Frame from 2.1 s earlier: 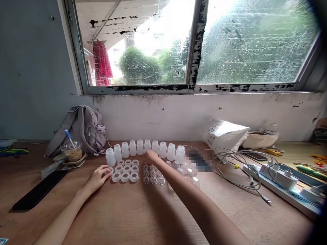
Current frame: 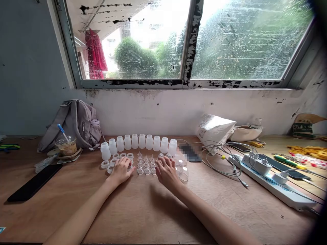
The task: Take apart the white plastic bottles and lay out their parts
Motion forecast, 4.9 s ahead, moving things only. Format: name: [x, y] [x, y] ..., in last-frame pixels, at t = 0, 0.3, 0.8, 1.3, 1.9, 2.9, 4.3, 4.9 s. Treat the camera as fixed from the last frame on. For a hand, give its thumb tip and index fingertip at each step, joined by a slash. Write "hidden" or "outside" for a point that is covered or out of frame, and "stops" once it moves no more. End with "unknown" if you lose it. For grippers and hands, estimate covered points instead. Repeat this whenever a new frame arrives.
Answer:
white screw ring: [129, 169] [129, 169] [135, 162] [147, 179] [147, 182] [149, 181] [152, 181] [148, 176]
clear silicone nipple: [153, 171] [153, 171] [147, 184] [147, 183] [147, 181] [149, 181] [150, 179] [147, 174]
left hand: [134, 167]/[131, 166] [133, 169]/[129, 169] [135, 167]/[135, 166] [148, 186]/[148, 174] [148, 190]/[149, 178] [147, 177]/[150, 178] [149, 179]/[149, 176] [146, 175]/[144, 174]
right hand: [157, 168]/[154, 164] [156, 170]/[153, 167] [149, 184]/[147, 181] [158, 180]/[149, 176] [157, 181]/[149, 178] [154, 181]/[152, 179] [152, 178]/[152, 177] [148, 184]/[146, 170]

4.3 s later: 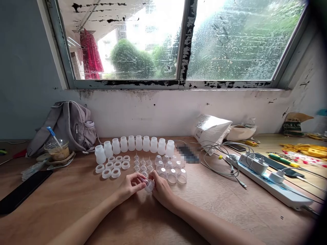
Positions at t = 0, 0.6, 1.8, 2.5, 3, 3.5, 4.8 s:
white plastic bottle: [100, 154] [100, 154] [100, 151] [132, 175] [133, 175] [133, 177] [138, 185]
white screw ring: [150, 186] [145, 181] [147, 181] [149, 172] [147, 172] [147, 174] [152, 186]
clear silicone nipple: [148, 184] [144, 179] hidden [153, 171] [152, 172] [152, 174] hidden
left hand: [146, 184]/[147, 181] [143, 180]/[141, 178] [106, 154]/[99, 149] [133, 179]/[135, 167] [133, 179]/[135, 168] [134, 182]/[136, 169] [138, 190]/[142, 177]
right hand: [149, 182]/[149, 181] [146, 190]/[143, 174] [147, 185]/[145, 178] [154, 175]/[153, 169] [155, 174]/[155, 171] [154, 173]/[156, 177] [151, 194]/[152, 184]

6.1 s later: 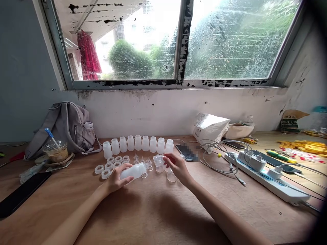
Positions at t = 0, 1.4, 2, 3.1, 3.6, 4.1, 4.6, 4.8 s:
white plastic bottle: [130, 173] [134, 181] [127, 163] [99, 154] [99, 156] stops
white screw ring: [142, 168] [148, 177] [132, 149] [97, 146] stops
white screw ring: [115, 174] [115, 174] [115, 174] [115, 174] [116, 172] [119, 174] [137, 176] [141, 180]
clear silicone nipple: [147, 165] [153, 176] [135, 144] [97, 143] stops
clear silicone nipple: [144, 174] [144, 174] [144, 174] [144, 174] [143, 175] [141, 185] [140, 188] [141, 188]
clear plastic bottle cap: [158, 161] [153, 176] [135, 144] [97, 144] stops
left hand: [132, 177]/[133, 169] [138, 186]/[137, 179] [124, 161]/[130, 162] [103, 156]/[91, 150] [121, 169]/[117, 173] [124, 176]/[121, 175] [133, 180]/[135, 179] [137, 184]/[139, 182]
right hand: [164, 158]/[162, 158] [157, 171]/[158, 173] [161, 163]/[157, 165] [149, 177]/[149, 180] [146, 187]/[141, 177] [146, 193]/[139, 183] [148, 189]/[141, 186] [152, 183]/[144, 182]

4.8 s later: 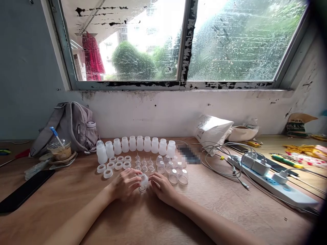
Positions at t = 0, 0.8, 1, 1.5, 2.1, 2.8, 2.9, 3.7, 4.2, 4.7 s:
white plastic bottle: [110, 150] [110, 150] [110, 150] [110, 150] [110, 150] [110, 150] [110, 150] [110, 150] [110, 150] [124, 152]
white screw ring: [143, 180] [143, 186] [143, 186] [143, 187] [149, 181] [152, 181] [152, 181] [153, 179] [155, 176] [155, 174]
clear silicone nipple: [143, 189] [143, 187] [143, 186] [143, 186] [148, 181] [150, 182] [150, 182] [152, 181] [154, 178] [154, 176]
left hand: [138, 184]/[141, 182] [140, 190]/[142, 188] [142, 189]/[141, 185] [144, 183]/[144, 183] [146, 179]/[149, 177] [145, 191]/[152, 176] [145, 192]/[151, 176] [142, 179]/[148, 172] [112, 144]/[110, 144] [122, 146]/[120, 145]
right hand: [153, 183]/[146, 182] [153, 184]/[148, 178] [152, 187]/[147, 183] [151, 189]/[146, 184] [153, 180]/[152, 180] [153, 178]/[155, 176] [153, 178]/[155, 176] [155, 180]/[149, 174] [158, 177]/[151, 170] [153, 175]/[150, 167]

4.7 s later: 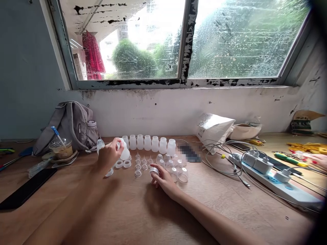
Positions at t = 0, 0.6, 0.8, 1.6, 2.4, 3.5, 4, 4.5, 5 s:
white plastic bottle: [123, 151] [143, 181] [143, 180] [139, 176] [137, 176] [138, 177] [139, 179] [138, 178] [140, 183]
white screw ring: [154, 172] [155, 167] [156, 166] [151, 170] [149, 171] [149, 172] [150, 175] [149, 172] [150, 178]
clear silicone nipple: [154, 174] [156, 167] [158, 166] [154, 169] [154, 170] [154, 171] [154, 174] [153, 169] [155, 176]
left hand: [122, 145]/[120, 144] [142, 178]/[142, 171] [146, 182]/[140, 167] [142, 180]/[143, 166] [141, 181]/[142, 167] [143, 184]/[144, 167] [143, 187]/[145, 169] [144, 183]/[145, 171] [146, 190]/[147, 181]
right hand: [152, 173]/[150, 166] [159, 165]/[155, 161] [158, 165]/[157, 161] [155, 172]/[154, 167] [157, 169]/[156, 169] [157, 168]/[157, 171] [155, 171]/[159, 176] [154, 175]/[154, 171] [151, 181]/[152, 176]

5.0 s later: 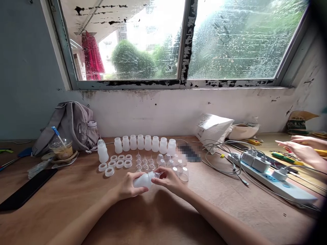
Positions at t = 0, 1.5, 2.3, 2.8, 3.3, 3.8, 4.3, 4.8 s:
white screw ring: [152, 178] [152, 173] [151, 176] [150, 178] [150, 174] [154, 170] [147, 169] [147, 167]
clear silicone nipple: [156, 175] [156, 169] [155, 174] [155, 176] [154, 171] [158, 166] [147, 163] [147, 161]
clear plastic bottle cap: hidden [174, 175] [158, 172] [156, 176] [154, 171] [158, 166] [147, 163] [147, 161]
left hand: [148, 189]/[149, 180] [148, 185]/[148, 171] [146, 186]/[147, 173] [146, 187]/[145, 176] [146, 182]/[147, 173] [149, 186]/[152, 172] [148, 186]/[145, 166] [150, 164]/[151, 157]
right hand: [153, 180]/[153, 175] [171, 172]/[166, 165] [162, 170]/[164, 171] [159, 175]/[162, 175] [158, 170]/[159, 171] [162, 163]/[156, 162] [159, 166]/[154, 168] [157, 169]/[154, 173]

